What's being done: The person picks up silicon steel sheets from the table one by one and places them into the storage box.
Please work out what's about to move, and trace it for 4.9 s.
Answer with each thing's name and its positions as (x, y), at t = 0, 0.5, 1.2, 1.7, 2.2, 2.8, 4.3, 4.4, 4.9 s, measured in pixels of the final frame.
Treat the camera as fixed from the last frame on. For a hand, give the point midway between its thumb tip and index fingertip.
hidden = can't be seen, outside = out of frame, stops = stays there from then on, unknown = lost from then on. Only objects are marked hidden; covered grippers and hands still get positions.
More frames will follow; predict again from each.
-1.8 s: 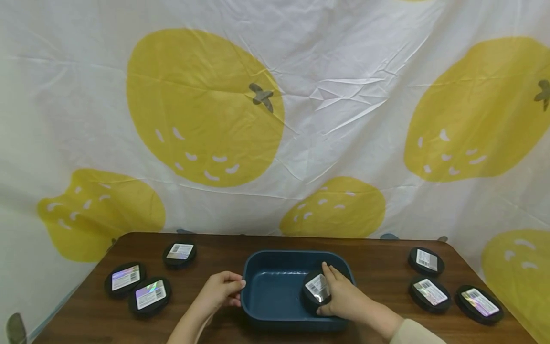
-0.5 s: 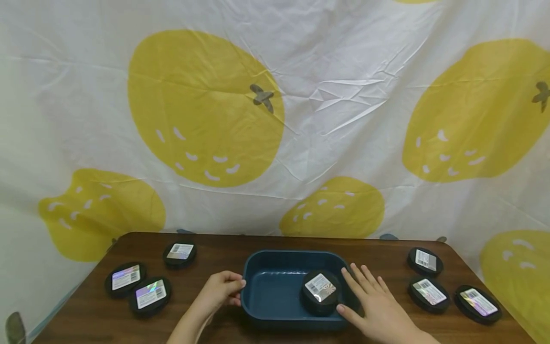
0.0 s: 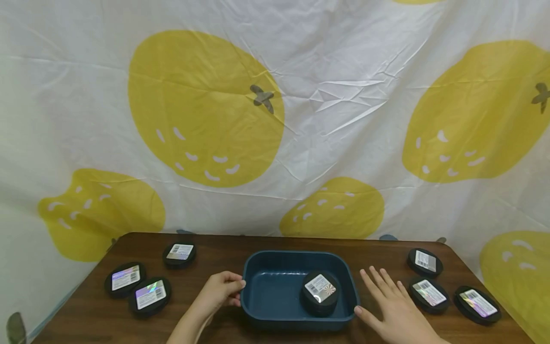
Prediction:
right hand: (347, 280) (366, 281) (387, 285) (404, 286) (420, 284) (438, 283) (463, 284) (464, 285) (462, 296)

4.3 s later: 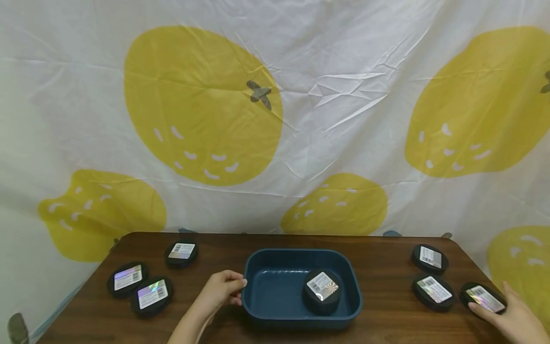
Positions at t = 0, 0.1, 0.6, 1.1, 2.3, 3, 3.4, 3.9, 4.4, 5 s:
black round disc with shiny label: (484, 300) (484, 300) (483, 299) (483, 299) hidden (489, 293) (474, 288) (457, 286) (429, 279) (410, 277)
right hand: (470, 281) (471, 282) (469, 293) (468, 295) unknown

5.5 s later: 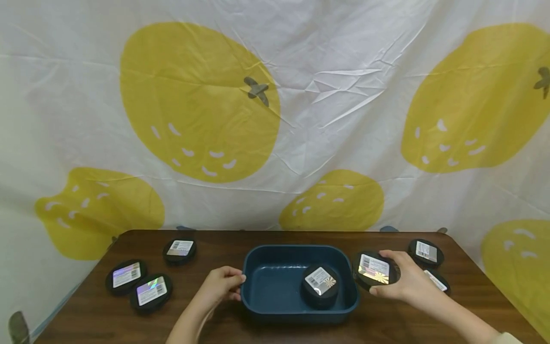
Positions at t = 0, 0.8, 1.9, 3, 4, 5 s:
black round disc with shiny label: (376, 270) (338, 269) (323, 275) stops
right hand: (364, 263) (330, 263) (315, 269) (316, 268) (336, 266) (355, 274)

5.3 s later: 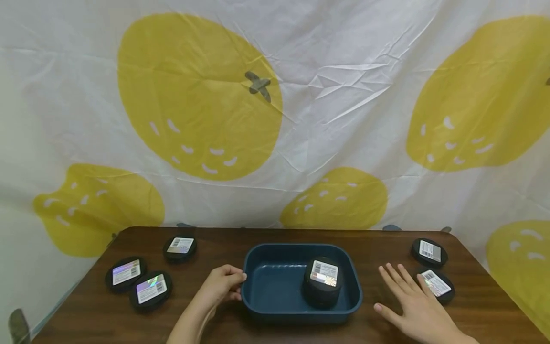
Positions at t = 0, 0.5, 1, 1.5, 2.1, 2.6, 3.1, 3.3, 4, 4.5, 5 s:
right hand: (364, 276) (378, 276) (392, 273) (408, 271) (417, 265) (421, 269) (419, 275) (419, 276) (419, 276) (419, 276) (419, 270)

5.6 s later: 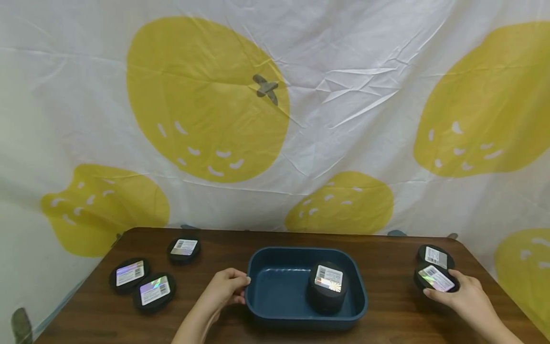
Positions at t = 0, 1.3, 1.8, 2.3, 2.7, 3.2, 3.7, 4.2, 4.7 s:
black round disc with shiny label: (436, 280) (399, 268) (381, 262) (363, 258) (343, 257) (313, 255) (289, 262) (276, 271) (275, 282)
right hand: (423, 270) (387, 261) (371, 256) (353, 251) (335, 251) (307, 249) (285, 254) (272, 264) (273, 276)

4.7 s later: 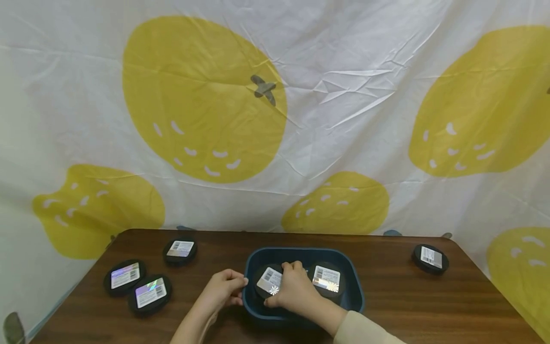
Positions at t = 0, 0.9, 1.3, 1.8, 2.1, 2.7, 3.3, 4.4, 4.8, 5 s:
right hand: (270, 277) (272, 287) (272, 289) (270, 282) (269, 276) (285, 266) unknown

